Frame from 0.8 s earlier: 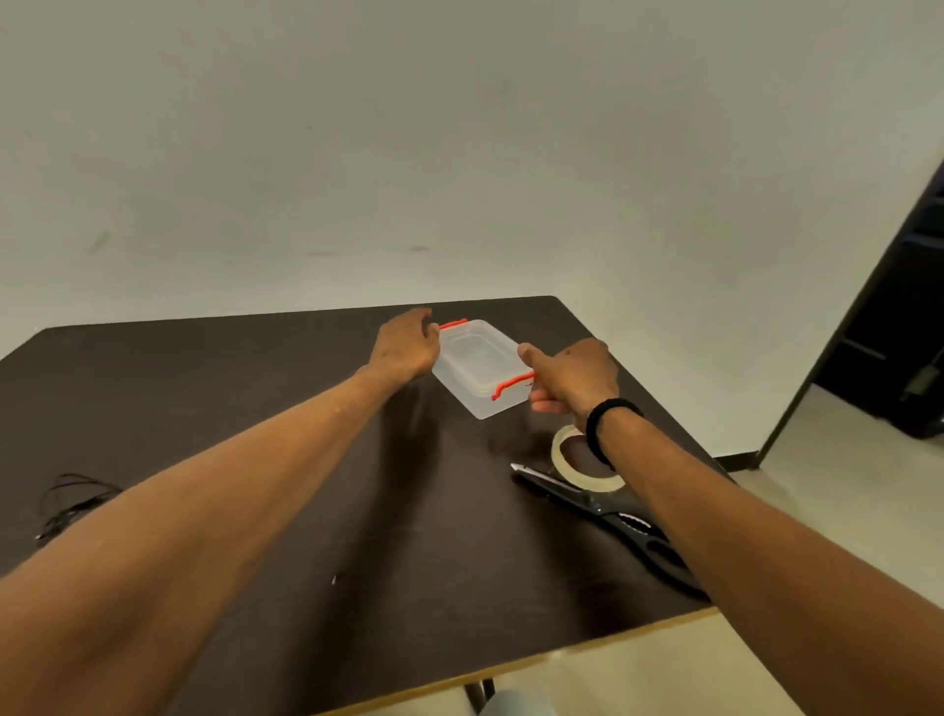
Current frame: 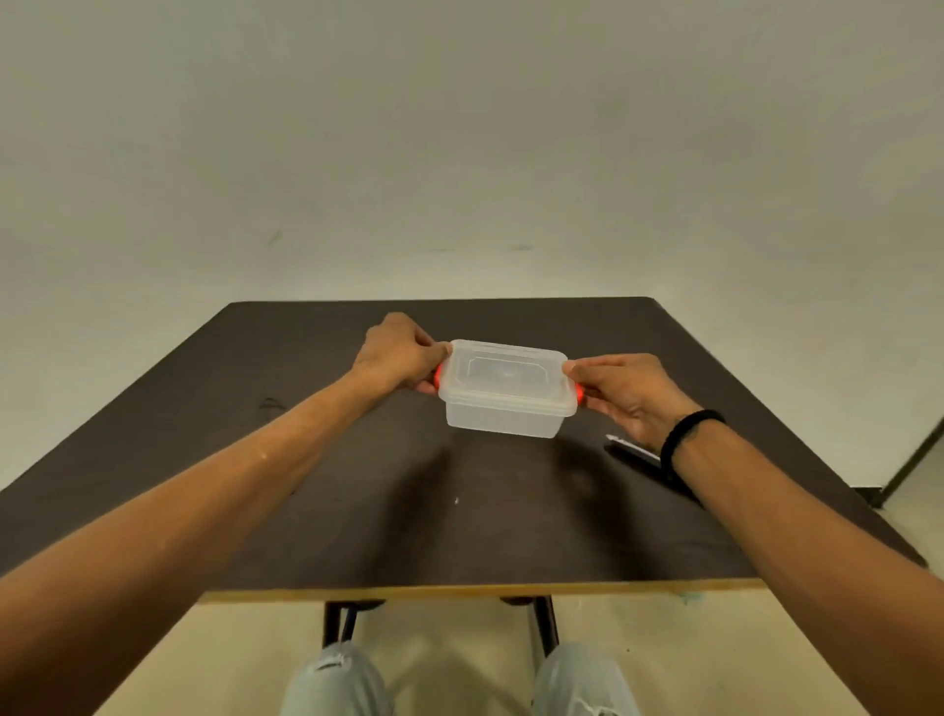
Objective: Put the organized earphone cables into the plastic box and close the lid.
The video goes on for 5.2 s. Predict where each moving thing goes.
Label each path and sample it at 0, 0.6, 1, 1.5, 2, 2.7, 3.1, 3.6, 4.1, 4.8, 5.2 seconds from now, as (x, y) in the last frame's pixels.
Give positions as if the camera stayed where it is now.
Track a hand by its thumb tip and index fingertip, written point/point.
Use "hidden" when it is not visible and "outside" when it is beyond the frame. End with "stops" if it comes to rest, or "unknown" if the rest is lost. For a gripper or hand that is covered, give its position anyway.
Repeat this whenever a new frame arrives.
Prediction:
clear plastic box with red latches: (506, 404) (487, 446) stops
clear plastic lid: (507, 373) (487, 414) (490, 411) (448, 303) (435, 360) (434, 367) stops
thick coiled black cable with yellow tag: hidden (197, 501) (197, 501) (197, 501) (197, 501) (207, 499) (214, 481) (366, 361) (450, 403) (464, 427) (456, 426)
thin coiled black earphone cable with yellow tag: (273, 406) (273, 406) (273, 406) (273, 406) (273, 406) (275, 444) (280, 430) (447, 324) (511, 391) (512, 429) (509, 429)
left hand: (446, 345)/(442, 361) (391, 416)/(407, 428) (420, 387)/(413, 426) (383, 318)/(371, 306) (327, 347)/(342, 340) (184, 487)/(149, 478) (206, 451)/(192, 459) (334, 335)/(333, 340) (427, 381)/(429, 385) (454, 389)/(428, 395) (378, 370)/(357, 378)
right hand: (564, 373)/(566, 374) (559, 404)/(554, 406) (551, 390)/(568, 431) (516, 285)/(507, 295) (473, 358)/(478, 358) (297, 438)/(314, 419) (310, 403)/(306, 408) (472, 291)/(469, 291) (541, 387)/(539, 385) (530, 399)/(522, 397) (476, 363)/(485, 360)

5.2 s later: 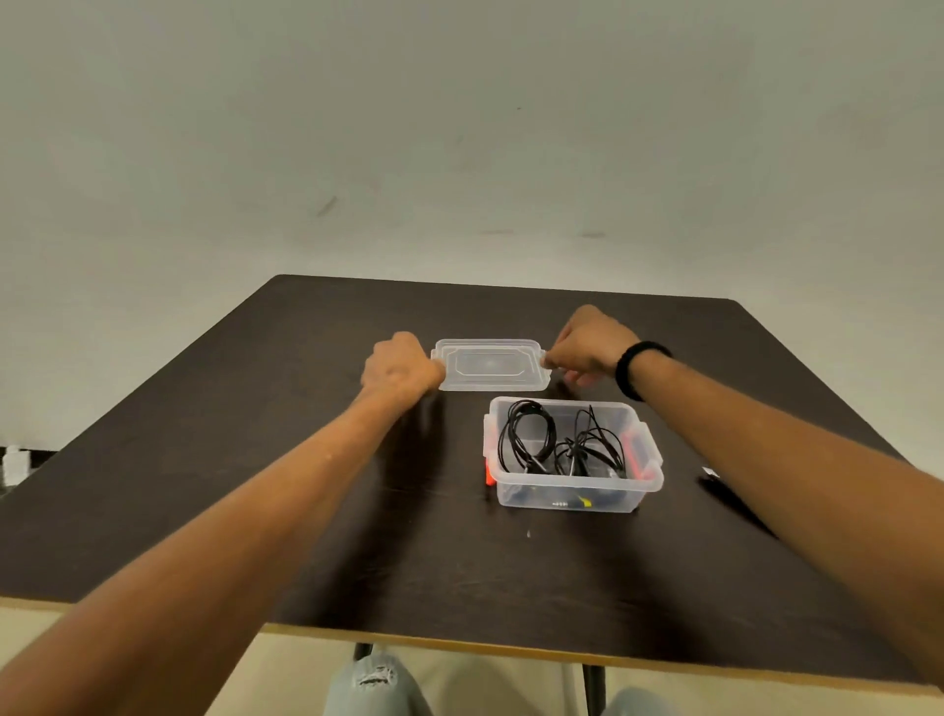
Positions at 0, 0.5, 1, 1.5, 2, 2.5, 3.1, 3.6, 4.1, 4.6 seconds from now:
clear plastic box with red latches: (571, 458) (571, 458) (571, 458) (571, 458) (569, 474) (560, 458) (503, 304) (501, 293) stops
clear plastic lid: (491, 363) (525, 317) (573, 400) (570, 426) (568, 430) (558, 420) (503, 285) (505, 275) stops
black scissors: (737, 499) (737, 499) (737, 499) (737, 499) (737, 499) (737, 499) (737, 499) (737, 499) outside outside
left hand: (439, 364)/(415, 369) (445, 313)/(464, 334) (503, 382)/(497, 392) (503, 408)/(490, 413) (508, 434)/(486, 445) (497, 407)/(494, 407) (460, 282)/(458, 279) (548, 310)/(549, 299) (788, 480)/(797, 453) (813, 475)/(786, 438)
right hand: (548, 364)/(557, 361) (601, 291)/(589, 310) (648, 391)/(645, 395) (647, 413)/(642, 417) (633, 434)/(639, 456) (633, 412)/(637, 429) (546, 294)/(553, 289) (594, 301)/(599, 296) (886, 612)/(879, 558) (912, 646)/(884, 588)

